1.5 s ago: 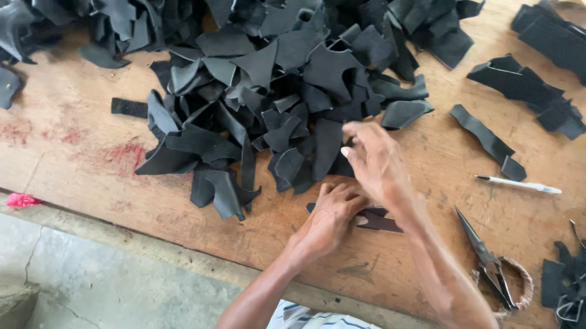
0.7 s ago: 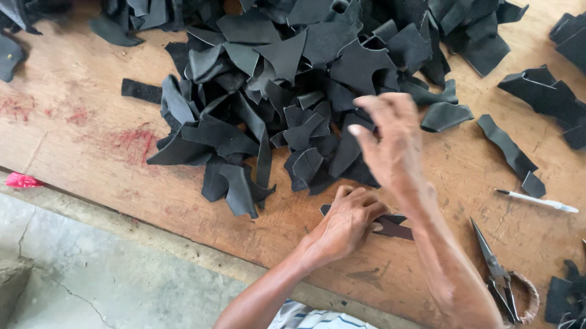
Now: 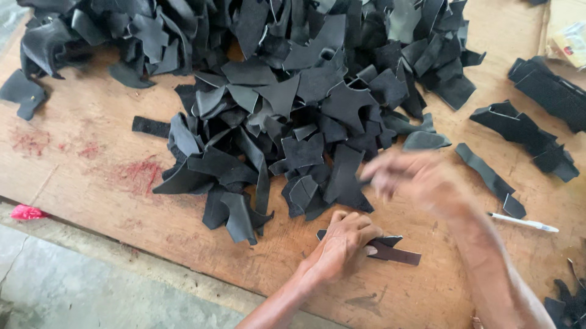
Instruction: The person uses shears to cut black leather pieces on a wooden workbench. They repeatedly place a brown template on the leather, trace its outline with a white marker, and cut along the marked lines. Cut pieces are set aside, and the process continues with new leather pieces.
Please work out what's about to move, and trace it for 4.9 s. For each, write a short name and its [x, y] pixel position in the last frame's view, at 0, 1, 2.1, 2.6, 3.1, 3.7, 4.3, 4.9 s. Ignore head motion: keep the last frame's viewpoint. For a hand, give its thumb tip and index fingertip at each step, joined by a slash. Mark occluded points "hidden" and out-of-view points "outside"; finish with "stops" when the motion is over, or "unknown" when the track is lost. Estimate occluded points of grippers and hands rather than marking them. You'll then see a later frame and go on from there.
brown strip template: [378, 251] [374, 249] [352, 247] [356, 246] [348, 243] [343, 243] stops
triangular black leather piece: [281, 94] [346, 133] [394, 251] [390, 248] [388, 246] stops
notched black leather piece: [375, 240] [373, 240] [349, 232] [351, 228] [343, 229] [327, 231] stops
left hand: [374, 254]/[379, 237] [371, 252]/[378, 236] [346, 249]/[354, 230] [344, 248]/[356, 240] [327, 252]/[354, 244] [320, 264]/[351, 243] [317, 275]/[347, 246] [320, 283]/[355, 248]
right hand: [373, 177]/[361, 169] [360, 148]/[366, 135] [410, 267]/[405, 245] [381, 273]/[394, 244] [377, 271]/[390, 243] [373, 272]/[389, 238] [378, 270]/[392, 244] [376, 271]/[387, 242]

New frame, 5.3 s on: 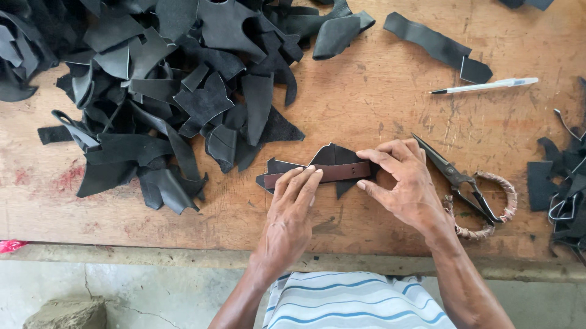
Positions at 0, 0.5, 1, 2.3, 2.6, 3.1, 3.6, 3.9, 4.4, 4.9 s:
brown strip template: [319, 175] [320, 176] [323, 174] [323, 176] [324, 175] [333, 174] stops
triangular black leather piece: [348, 161] [350, 161] [352, 159] [354, 161] [355, 160] [360, 158] [359, 159] [359, 156] stops
notched black leather piece: [296, 168] [297, 170] [300, 170] [301, 170] [303, 170] [310, 168] stops
left hand: [303, 207]/[317, 170] [323, 218]/[342, 180] [354, 218]/[345, 181] [314, 212]/[343, 176] [318, 221]/[331, 180] [298, 223]/[307, 184] [306, 226]/[317, 187] [316, 220]/[316, 186] [319, 217]/[314, 187] [319, 214]/[311, 183]
right hand: [360, 187]/[360, 156] [364, 189]/[363, 156] [367, 188]/[366, 157] [379, 168]/[376, 153] [362, 179]/[365, 158] [365, 189]/[361, 153] [365, 187]/[361, 162] stops

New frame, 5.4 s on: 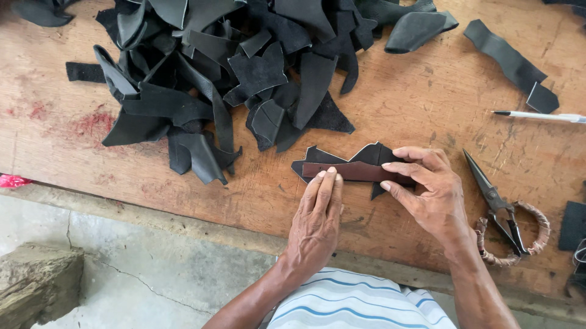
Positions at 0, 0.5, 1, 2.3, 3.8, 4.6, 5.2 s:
brown strip template: [355, 171] [350, 173] [347, 172] [341, 173] [347, 173] [367, 170] [360, 166]
white marker pen: [544, 116] [544, 116] [544, 116] [544, 116] [509, 127] [488, 123] [328, 144]
left hand: [331, 212]/[338, 177] [324, 220]/[346, 176] [318, 217]/[350, 179] [338, 217]/[365, 176] [354, 230]/[372, 177] [384, 208]/[388, 174] [393, 218]/[404, 184]
right hand: [384, 188]/[386, 165] [388, 198]/[400, 153] [387, 197]/[389, 160] [380, 195]/[381, 161] [472, 117]/[474, 112] [441, 148]/[447, 133] [321, 170]/[319, 157]

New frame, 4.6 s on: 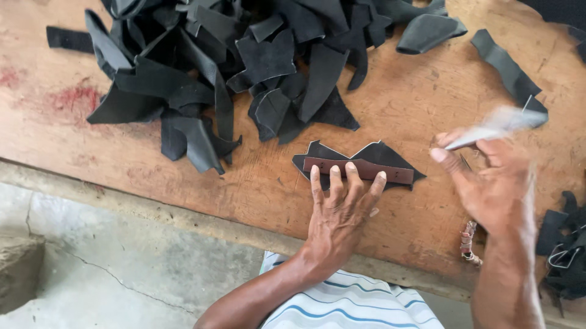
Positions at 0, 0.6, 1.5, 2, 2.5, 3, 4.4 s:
brown strip template: [359, 170] [352, 165] [342, 159] [353, 165] stops
white marker pen: [485, 131] [336, 139] [352, 127] [378, 142] [407, 148] [404, 148] [389, 145]
left hand: [373, 208]/[380, 175] [379, 218]/[392, 185] [388, 212]/[401, 177] [377, 212]/[388, 178] [373, 211]/[379, 172] [378, 214]/[382, 173] [376, 215]/[382, 176]
right hand: [434, 153]/[441, 138] [317, 167]/[316, 153] [327, 148]/[326, 141] [345, 161]/[344, 151] [367, 162]/[364, 152] [372, 159]/[372, 149] [362, 161]/[359, 152]

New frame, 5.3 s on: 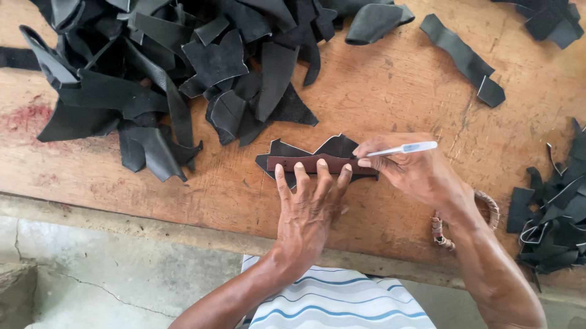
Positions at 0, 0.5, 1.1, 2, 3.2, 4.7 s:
brown strip template: [322, 164] [322, 164] [320, 164] [321, 164] [344, 169] [360, 168]
white marker pen: [396, 150] [425, 149] [372, 147] [439, 160] [416, 196] [326, 198]
left hand: [345, 207]/[348, 167] [342, 207]/[345, 168] [345, 208]/[347, 166] [321, 203]/[339, 163] [313, 161]/[348, 155] [330, 162]/[351, 166]
right hand: [362, 164]/[360, 153] [390, 166]/[383, 155] [347, 160]/[345, 151] [386, 166]/[392, 156] [369, 177]/[370, 174] [313, 179]/[314, 170]

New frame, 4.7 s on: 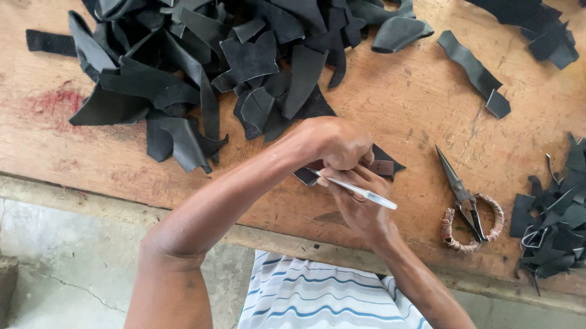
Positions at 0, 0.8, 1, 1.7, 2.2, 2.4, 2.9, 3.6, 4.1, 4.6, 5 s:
brown strip template: [377, 167] [350, 165] [345, 164] [322, 117] [330, 117] stops
triangular black leather piece: [384, 158] [384, 158] [384, 158] [378, 167] [406, 129] [407, 131] [411, 162] [413, 174] [408, 162] [410, 169] [404, 174]
white marker pen: [355, 189] [498, 193] [447, 186] [417, 182] stops
shears with wrapped handles: [463, 198] [463, 198] [463, 198] [452, 207] [443, 240] [431, 239] [420, 228] [424, 228] [437, 234] [439, 234] [427, 226]
left hand: [339, 166]/[358, 171] [320, 173]/[353, 162] [320, 175]/[347, 150] [343, 167]/[358, 142] [375, 127]/[377, 107] [376, 128]/[385, 110] [393, 165]/[399, 148] [393, 179]/[399, 169] [390, 168]/[391, 158] [389, 170]/[393, 161] [389, 177]/[393, 167]
right hand: [323, 180]/[325, 172] [395, 195]/[395, 188] [377, 201]/[386, 202] [429, 236]/[446, 221] [395, 251]/[401, 249] [386, 260]/[380, 245] [381, 234]/[382, 228] [381, 227]/[381, 234] [389, 227]/[393, 232] [386, 231]/[389, 224] [381, 230]/[382, 233]

